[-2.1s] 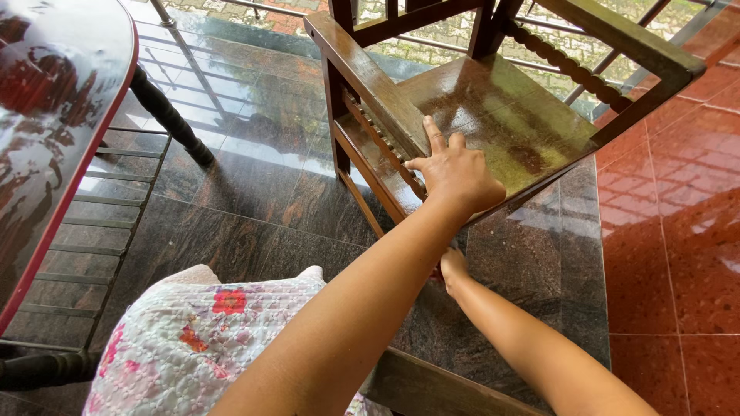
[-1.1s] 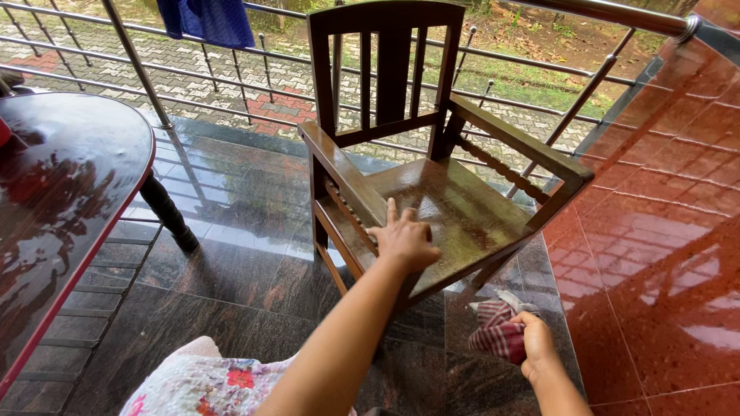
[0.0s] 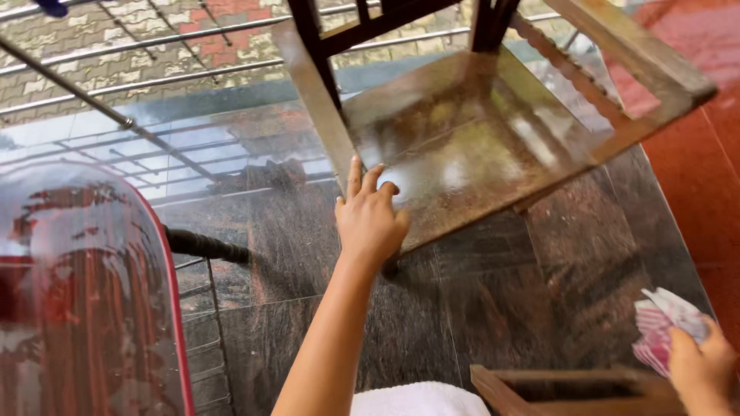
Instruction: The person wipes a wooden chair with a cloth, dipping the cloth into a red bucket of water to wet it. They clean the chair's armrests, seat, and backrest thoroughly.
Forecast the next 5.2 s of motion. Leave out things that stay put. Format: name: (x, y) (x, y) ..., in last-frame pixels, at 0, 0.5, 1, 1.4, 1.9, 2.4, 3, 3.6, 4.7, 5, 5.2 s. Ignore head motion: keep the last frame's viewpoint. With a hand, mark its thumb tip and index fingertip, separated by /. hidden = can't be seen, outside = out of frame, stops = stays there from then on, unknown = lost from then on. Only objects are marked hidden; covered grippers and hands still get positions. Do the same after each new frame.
red and white checked cloth: (666, 329) outside (696, 413) outside outside outside outside hidden outside outside outside
left hand: (395, 214)/(393, 194) (396, 192)/(388, 189) (481, 233)/(445, 207) outside (609, 403)/(580, 392) (598, 406)/(568, 392) outside/(595, 414) outside outside outside outside
right hand: (667, 333)/(676, 329) outside outside/(723, 400) outside outside outside outside outside/(656, 410) outside outside outside

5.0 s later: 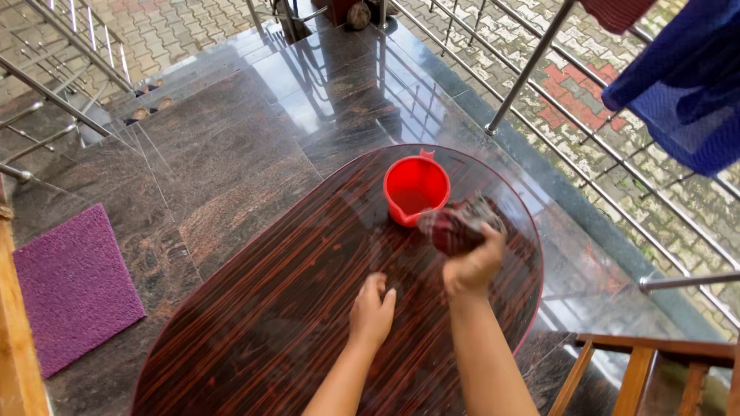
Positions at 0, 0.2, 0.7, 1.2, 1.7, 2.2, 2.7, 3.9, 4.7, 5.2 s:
red and white checked cloth: (459, 225) (423, 179) (424, 208) (426, 235) (427, 258) (418, 268) (436, 269) hidden hidden (449, 257)
red plastic mug (small bucket): (416, 191) (416, 191) (409, 200) (433, 248) (435, 247) (442, 248) (448, 256) (452, 252) (454, 249) (470, 234)
left hand: (393, 291)/(383, 279) (410, 243)/(400, 213) (408, 229)/(398, 223) (420, 277)/(412, 267) (423, 281)/(416, 271) (425, 285)/(420, 274) (423, 288)/(421, 277) (426, 292)/(425, 278) (429, 291)/(426, 275) (426, 246)/(434, 252)
right hand: (487, 228)/(482, 214) (427, 178)/(428, 169) (406, 228)/(406, 223) (420, 260)/(420, 254) (444, 256)/(439, 247) (424, 279)/(423, 272) (440, 276)/(446, 266) (417, 280)/(417, 274) (427, 269)/(427, 268) (466, 252)/(466, 249)

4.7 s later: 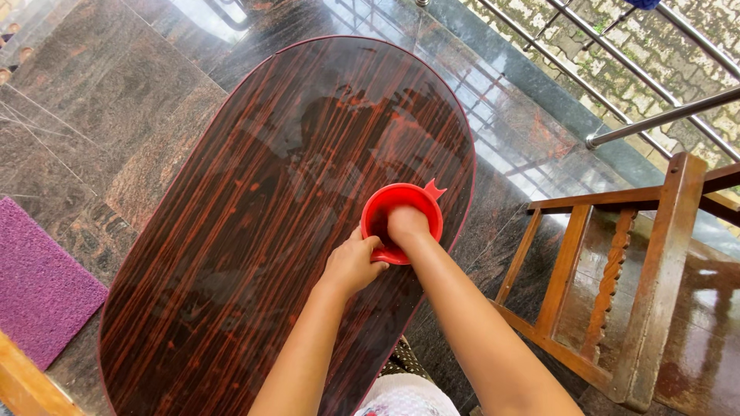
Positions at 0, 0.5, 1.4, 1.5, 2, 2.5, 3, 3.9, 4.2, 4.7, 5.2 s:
red and white checked cloth: hidden (402, 225) (424, 210) (424, 208) (426, 210) (423, 212) (413, 210) (396, 207) (420, 207) hidden hidden
left hand: (384, 265)/(380, 245) (376, 213)/(388, 215) (401, 213)/(410, 210) (403, 212)/(407, 212) (417, 201)/(404, 212) (424, 199)/(415, 201) (417, 199)/(410, 203) (409, 193)/(381, 203) (415, 196)/(402, 202) (417, 205)/(407, 203) (414, 212)/(402, 204)
right hand: (391, 222)/(391, 220) (417, 224)/(418, 217) (413, 200)/(417, 199) (411, 199)/(418, 198) (440, 192)/(426, 199) (422, 192)/(411, 196) (411, 192)/(398, 197) (414, 189)/(418, 187) (440, 185)/(418, 197) (408, 185)/(396, 189) (406, 182)/(391, 187)

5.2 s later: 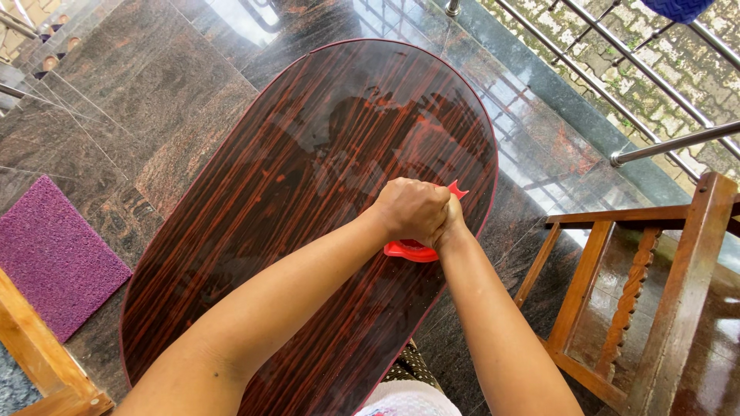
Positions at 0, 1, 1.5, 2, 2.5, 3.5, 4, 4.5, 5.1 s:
red and white checked cloth: hidden (415, 237) (419, 280) (440, 305) (498, 365) outside outside outside outside
left hand: (440, 216)/(428, 208) (409, 251)/(391, 237) (405, 266)/(409, 256) (421, 287)/(435, 285) (440, 307)/(464, 301) outside outside outside outside
right hand: (431, 184)/(415, 189) (422, 234)/(436, 218) (416, 346)/(410, 333) (456, 329)/(457, 311) (568, 407)/(578, 388) outside outside outside outside

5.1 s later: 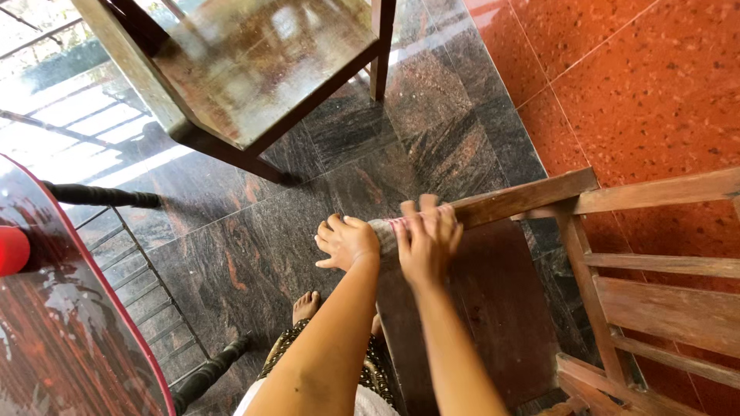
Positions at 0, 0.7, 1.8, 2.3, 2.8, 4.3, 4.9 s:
red and white checked cloth: (407, 225) (426, 218) (456, 210) (476, 196) (445, 213) (422, 215) (424, 211)
right hand: (396, 227)/(408, 208) (410, 212)/(449, 196) (436, 203)/(487, 205) (463, 187)/(502, 175) (436, 211)/(456, 190) (412, 226)/(428, 214) (398, 216)/(440, 198)

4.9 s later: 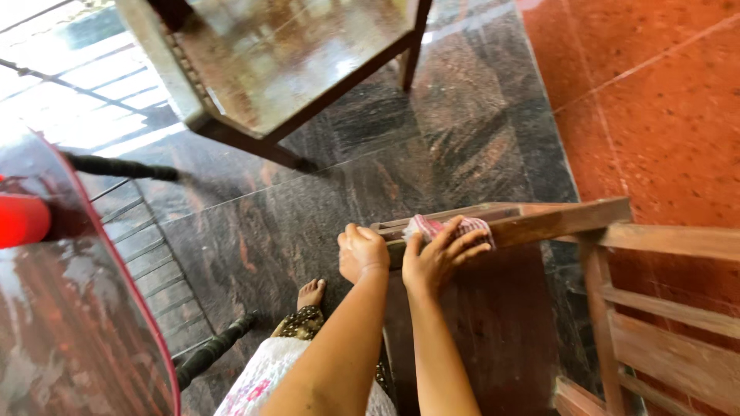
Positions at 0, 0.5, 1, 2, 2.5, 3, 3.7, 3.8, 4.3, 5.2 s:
red and white checked cloth: (449, 230) (465, 225) (528, 211) (548, 207) (561, 204) (572, 208) (605, 196) (619, 193) (605, 190) (478, 229)
right hand: (419, 229)/(467, 214) (447, 223)/(496, 216) (504, 206)/(552, 201) (523, 201)/(583, 205) (540, 199)/(595, 198) (543, 202)/(599, 207) (580, 188)/(641, 195) (579, 191)/(644, 196) (566, 187)/(620, 183) (462, 239)/(490, 220)

